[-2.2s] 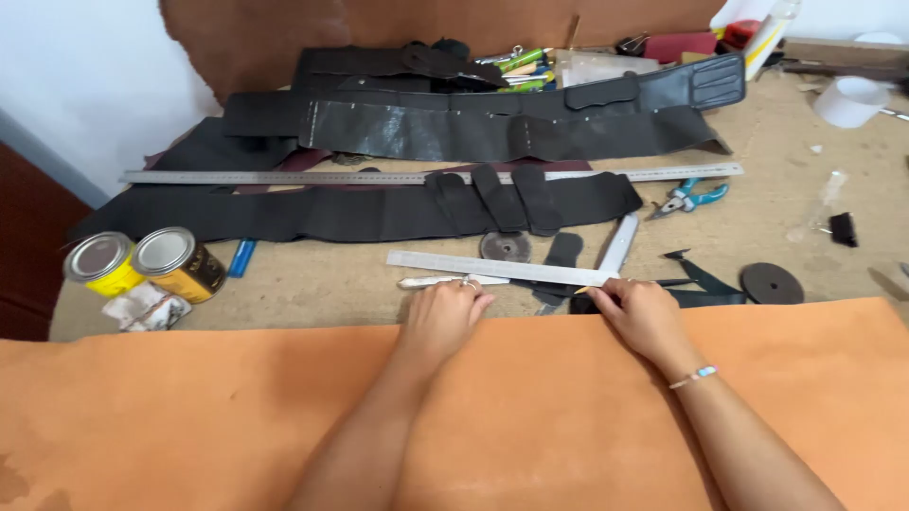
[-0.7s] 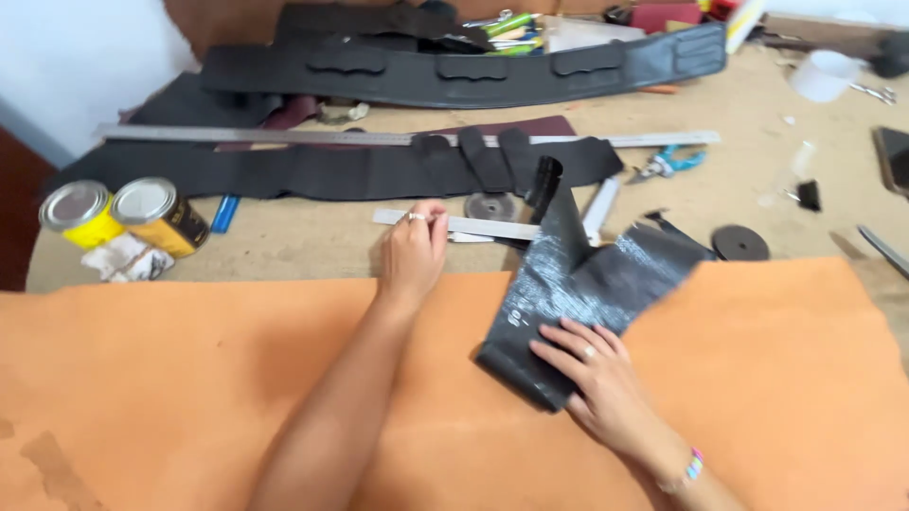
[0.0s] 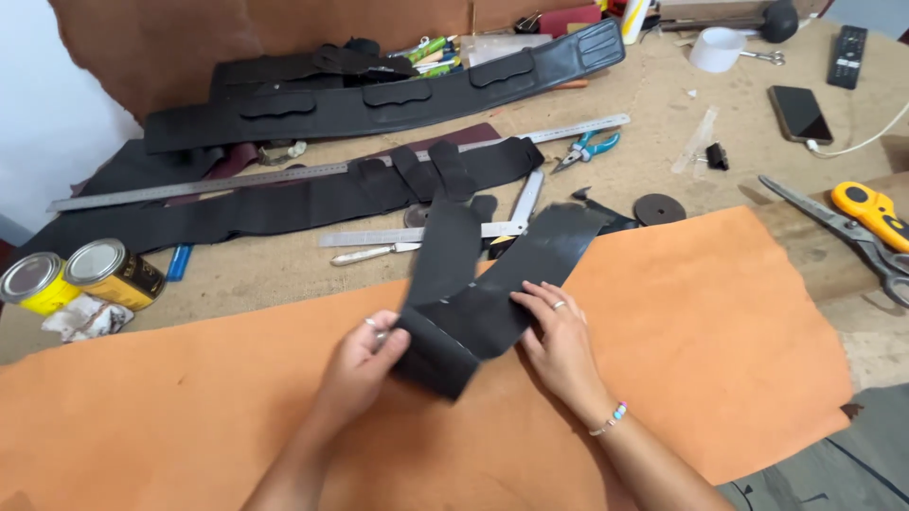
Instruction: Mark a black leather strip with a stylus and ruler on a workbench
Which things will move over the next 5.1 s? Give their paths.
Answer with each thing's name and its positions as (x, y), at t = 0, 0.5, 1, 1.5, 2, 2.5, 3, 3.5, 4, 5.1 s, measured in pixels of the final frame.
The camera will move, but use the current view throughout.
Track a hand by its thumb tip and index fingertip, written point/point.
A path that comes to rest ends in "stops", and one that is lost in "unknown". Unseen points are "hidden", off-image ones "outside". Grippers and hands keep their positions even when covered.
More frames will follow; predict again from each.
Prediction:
black leather template strip marked 80 cm: (469, 312) (445, 386) (452, 313) (427, 322) (427, 323) (415, 340) (402, 325) (428, 321) (436, 317) (447, 323)
large orange leather sheet: (469, 412) (469, 412) (469, 412) (469, 412) (466, 410) (453, 426) (454, 413) stops
left hand: (404, 334)/(414, 328) (292, 496)/(322, 415) (94, 481)/(183, 397) (120, 449)/(135, 445) (259, 319)/(252, 322) (182, 329)/(213, 317) (430, 374)/(440, 319) (471, 377)/(476, 316) (469, 346)/(487, 312) (313, 324)/(306, 307)
right hand: (532, 332)/(513, 297) (576, 295)/(564, 289) (628, 259)/(647, 267) (596, 252)/(628, 247) (601, 247)/(614, 240) (588, 262)/(608, 258) (635, 255)/(667, 229) (691, 276)/(713, 237) (712, 275)/(727, 244) unknown

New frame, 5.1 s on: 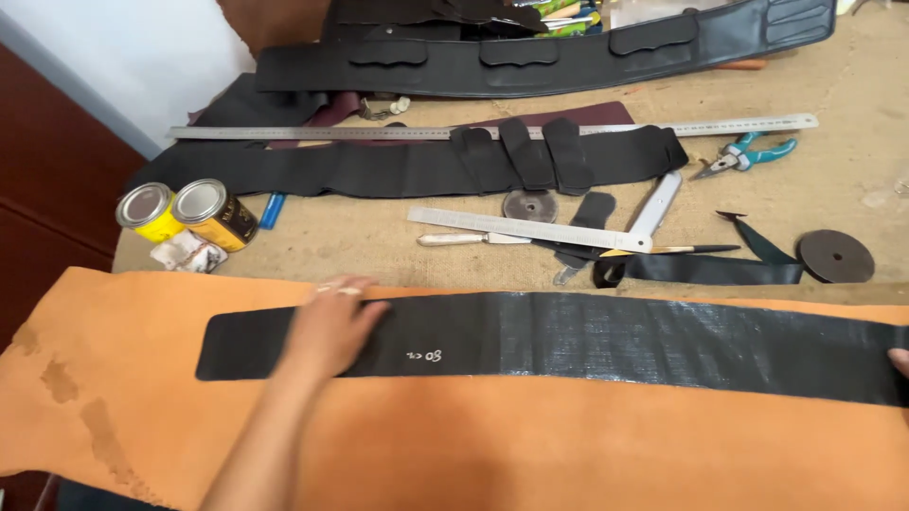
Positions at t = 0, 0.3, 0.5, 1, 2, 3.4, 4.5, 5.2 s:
black leather template strip marked 80 cm: (533, 334) (536, 342) (530, 343) (510, 343) (522, 333) (538, 323) (518, 318) (532, 325)
dark round metal weight: (837, 257) (837, 257) (837, 257) (837, 257) (837, 257) (819, 324) (885, 350) (885, 350)
left hand: (394, 306)/(388, 284) (369, 318)/(361, 288) (357, 319)/(349, 284) (634, 411)/(661, 356) (608, 388)/(647, 359) (623, 368)/(660, 347) (618, 364)/(655, 342) (559, 365)/(589, 337)

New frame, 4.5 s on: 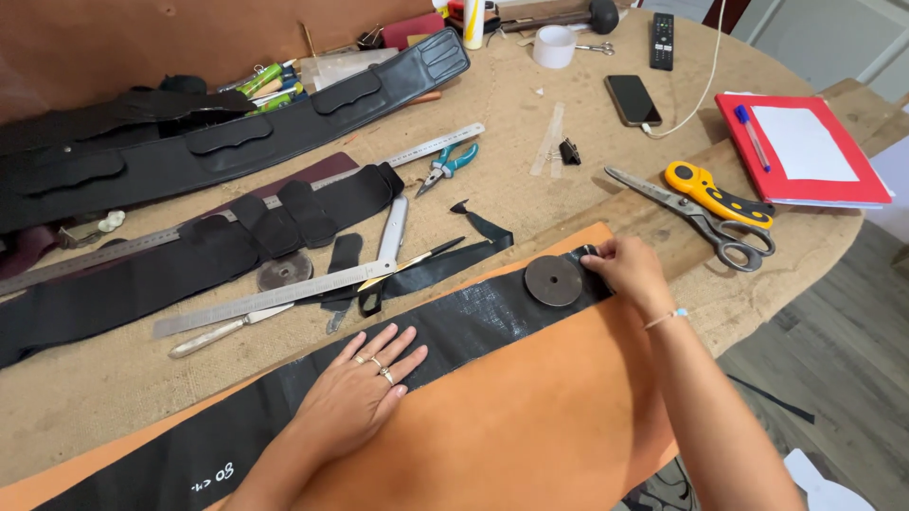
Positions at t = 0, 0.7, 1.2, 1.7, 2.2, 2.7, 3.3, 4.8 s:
black leather template strip marked 80 cm: (305, 390) (344, 381) (316, 399) (310, 402) (319, 399) (298, 410) (270, 431) (288, 421)
shiny round metal weight: (284, 271) (284, 271) (284, 271) (284, 271) (284, 271) (284, 271) (276, 275) outside
left hand: (400, 386)/(425, 351) (347, 417)/(368, 376) (180, 494)/(202, 447) (142, 491)/(140, 444) outside outside outside outside

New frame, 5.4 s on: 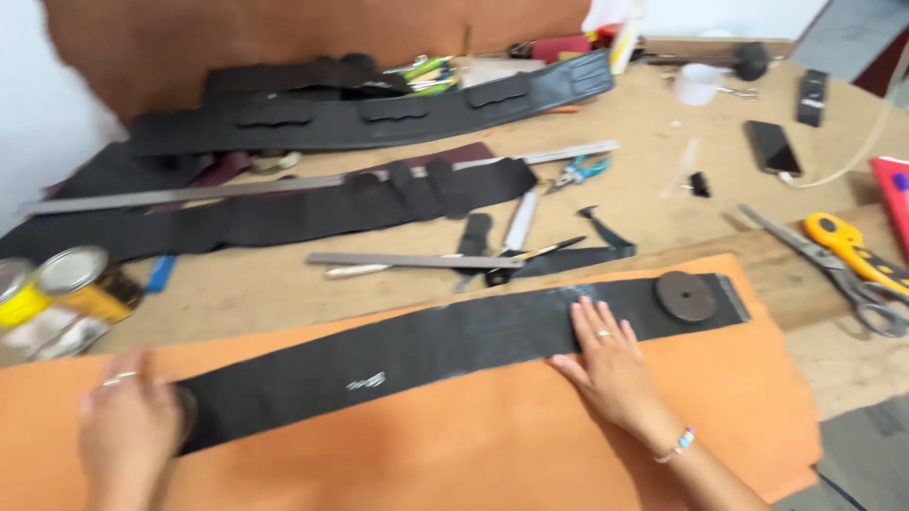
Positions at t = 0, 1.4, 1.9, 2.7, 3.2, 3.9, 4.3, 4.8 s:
black leather template strip marked 80 cm: (462, 338) (428, 335) (423, 336) (430, 335) (430, 336) (414, 327) (402, 330) (402, 330)
shiny round metal weight: (182, 414) hidden hidden hidden (155, 415) (155, 415) (155, 415) hidden
wooden stylus with black tip: (544, 250) (544, 250) (544, 250) (588, 216) (688, 267) (549, 250) (532, 250) (532, 253)
left hand: (159, 381)/(147, 354) (619, 359)/(637, 325) (619, 358)/(638, 323) (619, 360)/(636, 325) (625, 357)/(640, 325) (526, 397)/(553, 350) stops
right hand: (553, 359)/(575, 307) (607, 270)/(613, 241) (528, 237)/(518, 220) (621, 215)/(614, 210) (673, 257)/(661, 252) (520, 279)/(510, 284) (506, 281)/(501, 288) (504, 284)/(500, 287)

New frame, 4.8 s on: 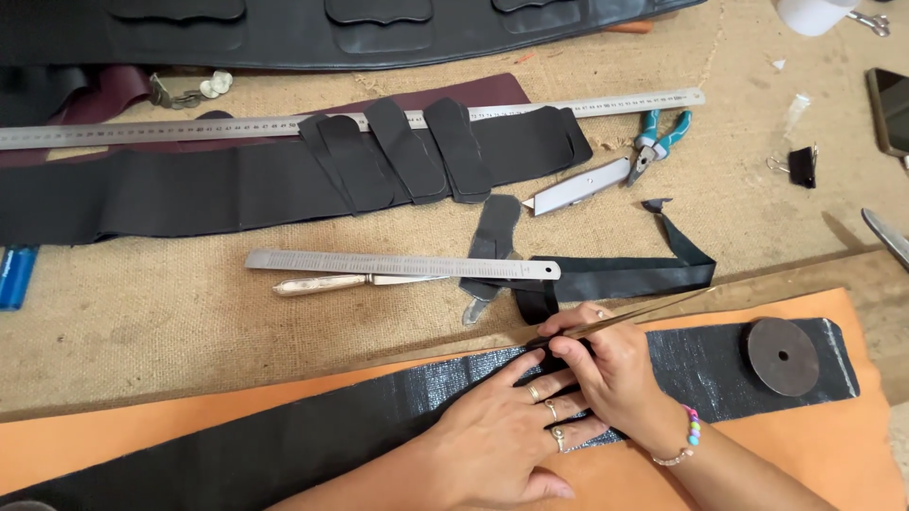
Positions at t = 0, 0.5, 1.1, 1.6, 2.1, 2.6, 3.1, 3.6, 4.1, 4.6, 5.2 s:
black leather template strip marked 80 cm: (405, 409) (410, 406) (409, 404) (411, 405) (413, 406) (412, 405) (415, 405) (427, 396) (414, 407) (419, 402) (428, 404)
wooden stylus with black tip: (621, 317) (632, 315) (636, 320) (625, 321) (643, 319) (652, 323) (697, 324) (701, 337) (670, 334) (704, 327) (710, 332)
left hand: (574, 494)/(609, 423) (576, 495)/(614, 420) (574, 498)/(614, 423) (575, 497)/(611, 425) (573, 499)/(612, 420) (572, 496)/(610, 419) (599, 475)/(617, 398) (606, 478)/(635, 396) (605, 484)/(626, 405) (613, 482)/(642, 394) (613, 483)/(648, 394)
right hand: (558, 337)/(547, 331) (565, 334)/(553, 332) (571, 335)/(558, 332) (559, 341)/(549, 336) (578, 334)/(566, 331) (586, 335)/(580, 338) (622, 331)/(610, 329) (615, 341)/(603, 336) (591, 346)/(577, 337) (636, 335)/(624, 330) (625, 345)/(619, 344)

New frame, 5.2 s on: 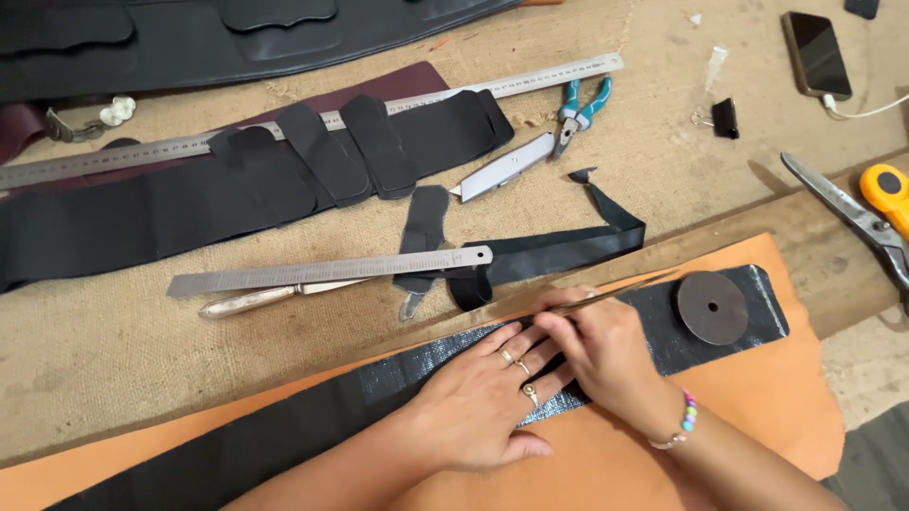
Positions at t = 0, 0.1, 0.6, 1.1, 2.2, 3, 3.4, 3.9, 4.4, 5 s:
black leather template strip marked 80 cm: (362, 405) (357, 406) (362, 400) (385, 377) (378, 382) (393, 382) (391, 380) (381, 381) (416, 372) (419, 376)
dark round metal weight: (712, 308) (712, 308) (712, 308) (712, 308) (712, 308) (712, 308) (712, 308) (689, 296) (707, 277) (707, 277)
wooden stylus with black tip: (604, 295) (605, 294) (673, 275) (658, 281) (641, 280) (660, 284) (730, 265) (696, 297) (807, 316) (711, 274)
left hand: (551, 454)/(576, 362) (552, 453)/(577, 363) (586, 415)/(578, 349) (579, 416)/(614, 347) (580, 437)/(604, 339) (587, 433)/(612, 342) (580, 429)/(603, 348) (640, 393)/(637, 323) (649, 413)/(655, 320) (652, 417)/(650, 328)
right hand: (543, 318)/(542, 317) (548, 310)/(538, 306) (613, 290)/(588, 291) (599, 292)/(582, 289) (574, 291)/(556, 287) (595, 293)/(579, 286) (661, 273)/(639, 270) (656, 316)/(702, 262) (775, 297)/(748, 287) (642, 273)/(626, 275)

